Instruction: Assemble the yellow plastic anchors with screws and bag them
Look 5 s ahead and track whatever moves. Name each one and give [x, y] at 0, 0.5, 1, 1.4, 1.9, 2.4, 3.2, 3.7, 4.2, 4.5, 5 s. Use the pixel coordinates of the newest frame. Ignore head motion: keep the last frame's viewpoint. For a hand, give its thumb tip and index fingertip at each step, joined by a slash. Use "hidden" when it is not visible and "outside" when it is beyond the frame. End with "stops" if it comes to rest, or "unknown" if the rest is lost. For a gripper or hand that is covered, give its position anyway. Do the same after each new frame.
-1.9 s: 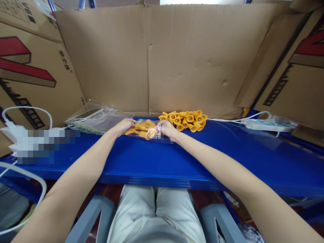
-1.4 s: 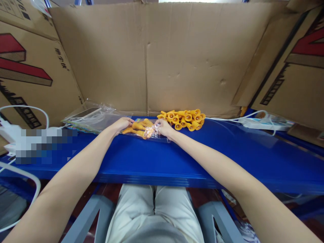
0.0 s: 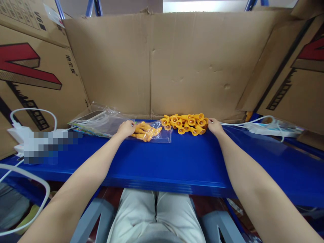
yellow plastic anchor: [205, 121] [207, 119] [205, 102] [174, 118] [173, 137] [170, 133] [153, 131] [155, 134] [154, 135] hidden hidden
left hand: [135, 126]/[135, 126] [135, 126]/[135, 126] [135, 126]/[135, 126] [135, 125]/[135, 126] [135, 125]/[135, 125] [135, 125]/[135, 125] [138, 123]/[137, 127] [143, 123]/[138, 127] [150, 126]/[149, 129] [149, 123]/[148, 125] [140, 125]/[140, 124]
right hand: [208, 121]/[205, 120] [211, 119]/[209, 120] [213, 97]/[208, 97] [173, 117]/[171, 117] [175, 132]/[172, 132] [172, 136]/[172, 136] [158, 134]/[158, 135] [161, 128]/[161, 128] [157, 131]/[159, 130] [154, 132]/[155, 129] [153, 135]/[153, 131]

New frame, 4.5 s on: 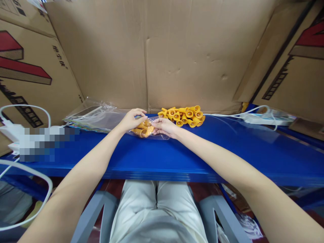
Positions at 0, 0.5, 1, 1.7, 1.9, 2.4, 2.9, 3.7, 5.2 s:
clear plastic bag with colorful header: [145, 128] [145, 128] [146, 128] [144, 131] [145, 131] [145, 139] [150, 137] [153, 136] [154, 135]
left hand: [146, 117]/[146, 119] [137, 119]/[138, 119] [136, 122]/[139, 120] [139, 126]/[138, 123] [140, 125]/[137, 122] [145, 120]/[137, 120] [147, 124]/[145, 124] [146, 118]/[145, 118] [142, 115]/[145, 120]
right hand: [152, 125]/[153, 122] [151, 128]/[151, 124] [157, 125]/[155, 121] [163, 121]/[164, 123] [168, 121]/[169, 122] [163, 123]/[168, 129] [169, 118]/[167, 117] [167, 120]/[169, 119] [157, 117]/[162, 121]

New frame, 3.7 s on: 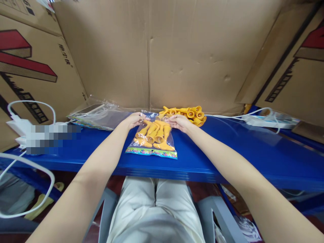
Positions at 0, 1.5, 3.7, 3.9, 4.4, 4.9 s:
clear plastic bag with colorful header: [153, 135] [154, 134] hidden [223, 118] stops
left hand: [147, 117]/[146, 117] [144, 114]/[146, 118] [142, 115]/[147, 114] [143, 115]/[147, 114] [135, 117]/[134, 111] unknown
right hand: [168, 120]/[170, 118] [158, 116]/[163, 121] unknown

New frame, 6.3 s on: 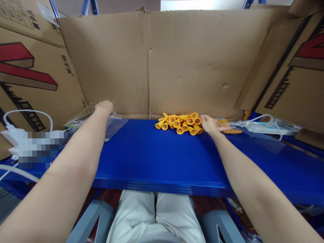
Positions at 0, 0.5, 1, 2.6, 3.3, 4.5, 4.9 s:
clear plastic bag with colorful header: [101, 115] [115, 67] [134, 121] [128, 128] [129, 128] [134, 130] [140, 127]
yellow plastic anchor: hidden hidden [201, 119] hidden [156, 133] [151, 131] [154, 128]
left hand: [110, 111]/[108, 108] [117, 67]/[115, 62] [134, 127]/[137, 128] [143, 132]/[143, 129] [147, 130]/[146, 131] [121, 127]/[123, 125] [130, 120]/[131, 117]
right hand: [201, 116]/[198, 117] [196, 121]/[195, 119] [203, 119]/[202, 117] unknown

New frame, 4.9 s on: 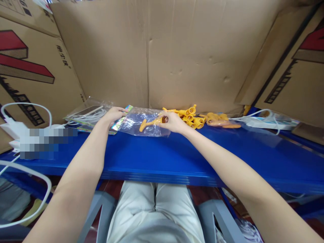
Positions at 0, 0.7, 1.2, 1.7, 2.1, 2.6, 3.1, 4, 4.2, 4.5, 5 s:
clear plastic bag with colorful header: [140, 122] [151, 125] [150, 128] [144, 127] [144, 127] [145, 127] [145, 127] [142, 125] [141, 125] [141, 125] [142, 128]
yellow plastic anchor: [153, 122] [148, 123] [144, 130] [135, 131] stops
yellow plastic anchor: hidden hidden hidden hidden [198, 120] [197, 119] [195, 118] [195, 92] [177, 106] [167, 120] [158, 122]
left hand: [129, 115]/[130, 112] [141, 120]/[143, 115] [141, 122]/[143, 117] [130, 125]/[131, 118] [132, 119]/[127, 107] [134, 119]/[134, 111] [137, 118]/[137, 111] [139, 122]/[136, 118] [138, 122]/[135, 118] [138, 122]/[135, 118] [140, 123]/[137, 119]
right hand: [158, 125]/[158, 122] [155, 127]/[156, 124] [153, 134]/[152, 130] [186, 107]/[184, 107] [199, 119]/[198, 119] [197, 121]/[198, 120] [198, 121]/[198, 118] [199, 95]/[200, 89] [184, 107]/[184, 101] [174, 121]/[173, 115] [164, 125]/[164, 120]

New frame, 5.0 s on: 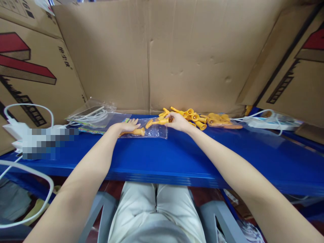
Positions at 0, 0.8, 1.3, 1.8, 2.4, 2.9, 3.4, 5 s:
yellow plastic anchor: [159, 122] [153, 125] [149, 123] [147, 123] stops
yellow plastic anchor: [201, 119] [201, 119] [201, 119] [201, 119] [201, 119] [201, 119] [202, 120] [173, 131]
left hand: [140, 124]/[138, 119] [146, 122]/[145, 121] [147, 122]/[143, 118] [146, 121]/[142, 118] stops
right hand: [165, 125]/[165, 120] [152, 132]/[153, 127] [147, 125]/[148, 121] [146, 120]/[148, 120] [152, 122]/[151, 119] [204, 104]/[204, 101] [202, 123]/[200, 118] [177, 133]/[175, 132]

